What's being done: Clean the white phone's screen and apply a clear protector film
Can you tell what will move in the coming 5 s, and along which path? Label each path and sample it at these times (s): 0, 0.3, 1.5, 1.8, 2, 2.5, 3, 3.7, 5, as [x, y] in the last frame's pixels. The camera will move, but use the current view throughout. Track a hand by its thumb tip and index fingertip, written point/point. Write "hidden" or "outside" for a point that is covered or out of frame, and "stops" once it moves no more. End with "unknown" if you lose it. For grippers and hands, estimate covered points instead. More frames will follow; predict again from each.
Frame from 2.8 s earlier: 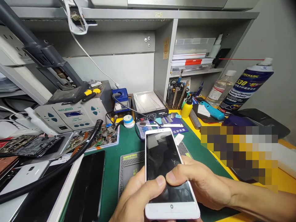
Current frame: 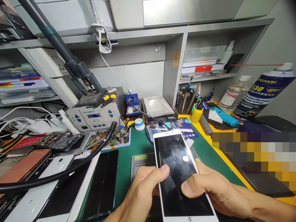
white smartphone: [180, 175] [177, 174] [175, 176] [175, 176] [169, 170] [166, 160] [164, 173] [163, 175] [159, 174]
left hand: [170, 164]/[178, 187] [188, 180]/[191, 173] [170, 163]/[181, 184] [170, 160]/[182, 181] [165, 156]/[174, 170] [143, 146]/[143, 155] [145, 173]/[134, 177] [146, 191]/[141, 172] [140, 189]/[142, 161]
right hand: [185, 189]/[180, 193] [186, 198]/[189, 198] [193, 220]/[197, 212] unknown

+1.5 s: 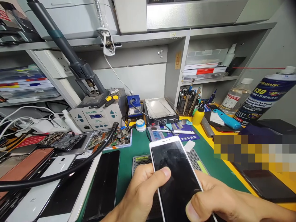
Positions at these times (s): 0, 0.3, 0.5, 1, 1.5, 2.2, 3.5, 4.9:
white smartphone: [177, 178] [177, 177] [170, 172] [168, 162] [165, 175] [164, 177] [160, 176] [160, 177]
left hand: [172, 164]/[182, 186] [172, 162]/[183, 183] [166, 157]/[175, 172] [145, 148]/[145, 156] [146, 174]/[135, 178] [147, 193]/[143, 173] [141, 191]/[143, 162] [140, 194]/[144, 173]

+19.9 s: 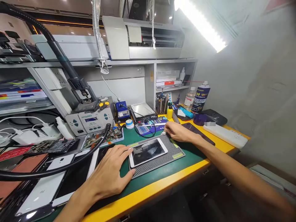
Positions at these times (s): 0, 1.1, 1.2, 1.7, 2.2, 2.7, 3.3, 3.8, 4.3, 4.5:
white smartphone: [148, 152] [146, 153] [146, 153] [146, 152] [147, 152] [146, 153] [147, 152] [147, 152] [143, 155] [142, 156]
small white cleaning wipe: [164, 132] [165, 150] [164, 150] [148, 157] [137, 163] [164, 151] [159, 140] [153, 140] [131, 149] hidden
right hand: [163, 134]/[162, 129] [169, 153]/[166, 152] [169, 153]/[165, 151] [154, 161]/[150, 160] [148, 169]/[141, 166] [172, 154]/[165, 154] [167, 142]/[164, 146] [160, 139]/[159, 144] [143, 146]/[140, 148] [138, 147]/[136, 150]

